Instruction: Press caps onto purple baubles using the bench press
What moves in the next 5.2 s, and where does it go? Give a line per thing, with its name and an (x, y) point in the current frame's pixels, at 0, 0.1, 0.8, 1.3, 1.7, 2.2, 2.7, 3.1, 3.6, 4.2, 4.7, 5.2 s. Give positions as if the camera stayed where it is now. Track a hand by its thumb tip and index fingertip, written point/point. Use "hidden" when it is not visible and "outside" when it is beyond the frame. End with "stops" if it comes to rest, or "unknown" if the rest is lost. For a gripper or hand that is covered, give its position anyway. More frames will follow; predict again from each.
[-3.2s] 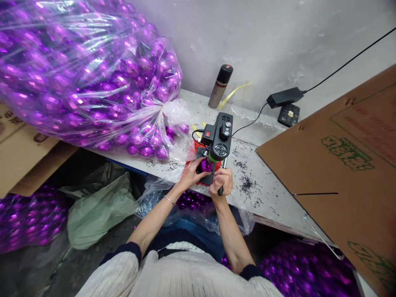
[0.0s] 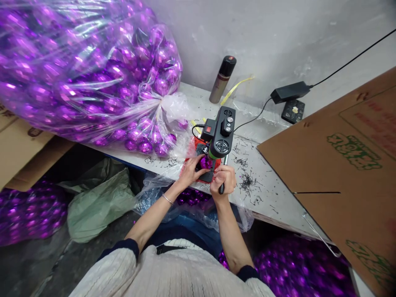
bench press lever handle: (222, 188) (222, 188) (220, 188) (229, 184) (226, 185) (225, 185) (236, 178) (234, 181) (222, 188) (220, 188) (234, 180) (227, 185)
purple bauble: (206, 163) (206, 163) (206, 162) (198, 201) hidden hidden hidden hidden hidden hidden hidden hidden
purple bauble: hidden hidden hidden hidden hidden (174, 130) (197, 160) (204, 163) (205, 163) (206, 162) (205, 180) hidden
left hand: (208, 169)/(206, 155) (208, 169)/(205, 155) (209, 169)/(206, 155) (205, 213)/(203, 189) (173, 134)/(167, 136) (182, 139)/(178, 122) (199, 160)/(195, 152) (207, 170)/(202, 155) (208, 170)/(204, 155) (208, 170)/(205, 155) (207, 192)/(204, 174) (178, 132)/(179, 127)
right hand: (220, 174)/(214, 177) (220, 175)/(214, 177) (219, 174)/(213, 179) (227, 168)/(218, 176) (225, 169)/(217, 177) (224, 170)/(216, 176) (231, 160)/(223, 171) (230, 164)/(222, 172) (220, 174)/(214, 178) (218, 176)/(213, 178) (231, 163)/(223, 173) (225, 169)/(217, 176)

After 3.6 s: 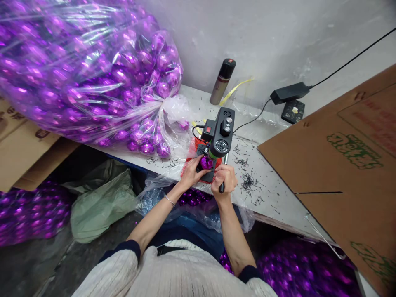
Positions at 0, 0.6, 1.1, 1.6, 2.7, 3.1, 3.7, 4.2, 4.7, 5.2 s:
bench press lever handle: (222, 187) (220, 187) (234, 179) (227, 184) (235, 178) (234, 180) (226, 186) (221, 187) (216, 186) (229, 183)
purple bauble: (206, 163) (206, 163) (205, 180) hidden hidden hidden hidden hidden hidden hidden
purple bauble: (184, 125) (184, 125) (184, 125) (184, 125) (196, 161) (205, 162) (206, 163) (206, 163) (207, 163) (202, 192)
left hand: (209, 170)/(205, 155) (209, 170)/(205, 156) (208, 192)/(204, 174) (179, 133)/(180, 129) (200, 162)/(192, 156) (209, 169)/(203, 156) (209, 171)/(206, 155) (209, 171)/(207, 156) (209, 171)/(207, 156) (206, 203)/(206, 186)
right hand: (220, 173)/(214, 177) (218, 175)/(213, 178) (230, 162)/(222, 172) (224, 168)/(217, 175) (230, 159)/(223, 172) (229, 162)/(222, 171) (224, 170)/(216, 175) (220, 175)/(214, 178) (217, 176)/(211, 179) (227, 167)/(220, 175)

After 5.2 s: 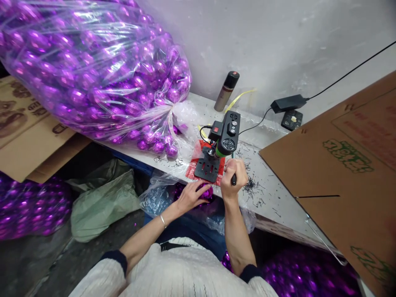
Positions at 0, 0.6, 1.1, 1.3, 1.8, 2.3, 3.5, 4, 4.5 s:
purple bauble: (183, 129) (183, 141) (183, 151) (194, 162) (207, 163) stops
left hand: (209, 202)/(210, 186) (185, 130)/(186, 129) (180, 146)/(184, 144) (195, 162)/(195, 158) (210, 169)/(206, 157) (213, 169)/(209, 156) (213, 170)/(210, 156) (213, 171)/(210, 158) (211, 171)/(205, 158)

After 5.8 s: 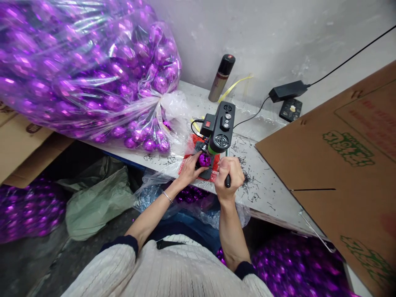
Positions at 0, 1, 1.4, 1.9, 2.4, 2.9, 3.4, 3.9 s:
bench press lever handle: (228, 181) (219, 184) (219, 184) (232, 176) (223, 182) (222, 182) (231, 177) (229, 178)
purple bauble: (205, 160) (204, 160) (205, 160) (202, 169) hidden hidden hidden hidden
purple bauble: hidden hidden hidden hidden (167, 125) (171, 127) (191, 160) (203, 159)
left hand: (207, 168)/(202, 152) (207, 167)/(202, 153) (206, 167)/(203, 153) (206, 181)/(200, 161) (174, 136)/(176, 134) (179, 128)/(171, 118) (196, 163)/(189, 150) (205, 166)/(202, 152)
right hand: (224, 164)/(217, 169) (217, 171)/(212, 174) (218, 172)/(212, 175) (229, 160)/(220, 169) (223, 166)/(215, 174) (222, 166)/(214, 173) (227, 160)/(219, 168) (224, 162)/(217, 167)

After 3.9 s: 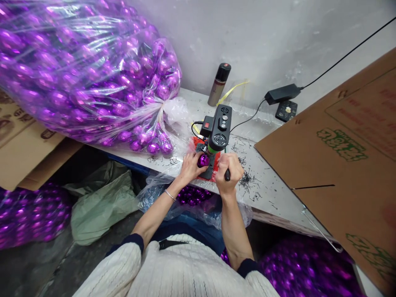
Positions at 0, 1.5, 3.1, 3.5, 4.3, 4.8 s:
bench press lever handle: (228, 174) (218, 181) (221, 178) (222, 178) stops
purple bauble: hidden hidden hidden (176, 134) (185, 162) (186, 164)
left hand: (206, 167)/(203, 153) (208, 167)/(205, 154) (174, 123)/(171, 117) (181, 137)/(176, 126) (187, 173)/(191, 159) (190, 168)/(185, 156)
right hand: (223, 159)/(216, 165) (217, 170)/(211, 173) (219, 164)/(213, 171) (221, 164)/(214, 169) stops

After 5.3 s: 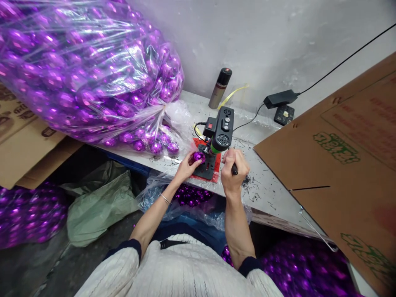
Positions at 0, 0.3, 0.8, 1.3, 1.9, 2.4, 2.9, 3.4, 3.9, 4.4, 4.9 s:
bench press lever handle: (235, 169) (234, 171) (231, 175) (222, 181) (217, 182) (227, 176) (225, 177) (225, 177) (228, 176) stops
purple bauble: (199, 158) (204, 161) (207, 161) (207, 162) (207, 161) (199, 194) hidden hidden hidden hidden hidden
purple bauble: hidden hidden hidden hidden hidden hidden hidden (179, 141) (195, 159) (203, 161) (200, 157)
left hand: (202, 160)/(198, 151) (207, 167)/(204, 155) (210, 167)/(205, 154) (209, 168)/(205, 154) (209, 166)/(206, 154) (204, 203)/(200, 183) (176, 126)/(174, 128) (180, 141)/(179, 132) (200, 161)/(193, 149) (206, 167)/(204, 154) (203, 162)/(198, 150)
right hand: (230, 153)/(223, 163) (229, 154)/(223, 165) (226, 160)/(220, 165) (220, 169)/(214, 171) (218, 170)/(213, 173) (226, 162)/(218, 169) (224, 163)/(217, 170) (224, 163)/(217, 169) (225, 161)/(218, 167) stops

